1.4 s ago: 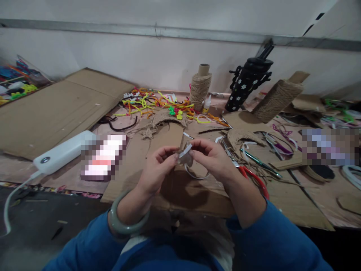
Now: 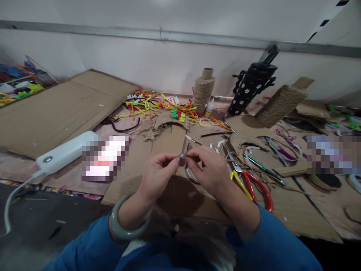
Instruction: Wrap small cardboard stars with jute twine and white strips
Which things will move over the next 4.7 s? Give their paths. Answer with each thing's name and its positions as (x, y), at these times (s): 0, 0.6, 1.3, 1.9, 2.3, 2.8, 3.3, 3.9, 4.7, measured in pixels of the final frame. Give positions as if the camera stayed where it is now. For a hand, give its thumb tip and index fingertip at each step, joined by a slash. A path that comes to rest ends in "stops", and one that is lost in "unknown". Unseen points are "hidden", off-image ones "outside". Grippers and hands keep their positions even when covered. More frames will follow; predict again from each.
small cardboard star with white strip: (183, 159) (182, 158) (183, 159) (182, 159) (182, 160) (182, 158) (186, 151) stops
right hand: (188, 157)/(188, 160) (186, 157)/(185, 159) (186, 157)/(184, 159) (187, 158)/(183, 160) (188, 158)/(183, 161) (187, 159)/(183, 162) (194, 151)/(196, 140) (192, 154)/(192, 146) (193, 152)/(195, 151)

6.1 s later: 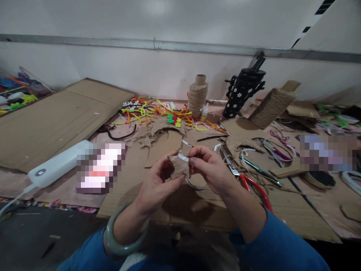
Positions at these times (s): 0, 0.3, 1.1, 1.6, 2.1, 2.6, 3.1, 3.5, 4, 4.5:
left hand: (185, 175)/(179, 155) (182, 178)/(175, 158) (184, 174)/(183, 160) (175, 165)/(176, 170) (182, 168)/(186, 165) (181, 167)/(185, 163) (181, 167)/(185, 163) (181, 166)/(183, 164) (181, 164)/(180, 164) (180, 162)/(178, 163)
right hand: (187, 160)/(190, 157) (184, 166)/(187, 163) (188, 164)/(187, 166) (186, 165)/(184, 168) (186, 163)/(186, 166) (186, 162)/(184, 165) (188, 163)/(186, 168) (189, 162)/(186, 168) (185, 164)/(178, 166) (192, 156)/(186, 150)

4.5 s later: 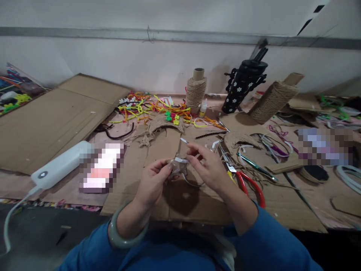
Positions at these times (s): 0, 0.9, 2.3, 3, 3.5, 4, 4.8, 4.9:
small cardboard star with white strip: (179, 166) (179, 170) (185, 176) (183, 165) (185, 163) (179, 168) stops
left hand: (177, 164)/(175, 164) (178, 167)/(174, 168) (179, 171)/(180, 165) (178, 169)/(177, 163) (173, 164)/(174, 160) (179, 166)/(179, 168) stops
right hand: (189, 157)/(183, 151) (184, 166)/(182, 168) (189, 173)/(183, 167) (189, 160)/(186, 153) (190, 155)/(184, 156) (187, 160)/(181, 159) (183, 164)/(179, 164) (183, 164)/(179, 165)

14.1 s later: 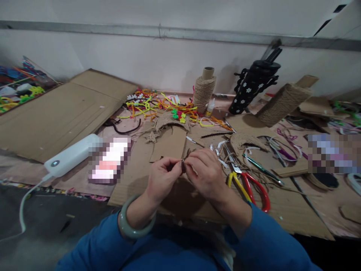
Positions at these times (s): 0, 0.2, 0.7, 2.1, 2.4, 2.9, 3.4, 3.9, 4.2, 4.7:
small cardboard star with white strip: (184, 163) (184, 164) (183, 163) (185, 160) (185, 160) (193, 162) (190, 165) (186, 158) (189, 166) (188, 165)
left hand: (183, 163)/(185, 165) (182, 163)/(184, 165) (181, 162)/(183, 164) (183, 163)/(185, 161) (184, 163)/(186, 160) (184, 160)/(186, 163) (177, 154)/(180, 162) (183, 160)/(181, 161) (189, 166)/(186, 166) (185, 165)/(184, 162)
right hand: (187, 162)/(185, 166) (187, 163)/(184, 166) (188, 162)/(183, 165) (187, 162)/(185, 165) (188, 161)/(185, 166) (197, 155)/(192, 155) (194, 159)/(192, 160) (192, 159)/(193, 158) (193, 161)/(191, 148) (192, 160)/(193, 156)

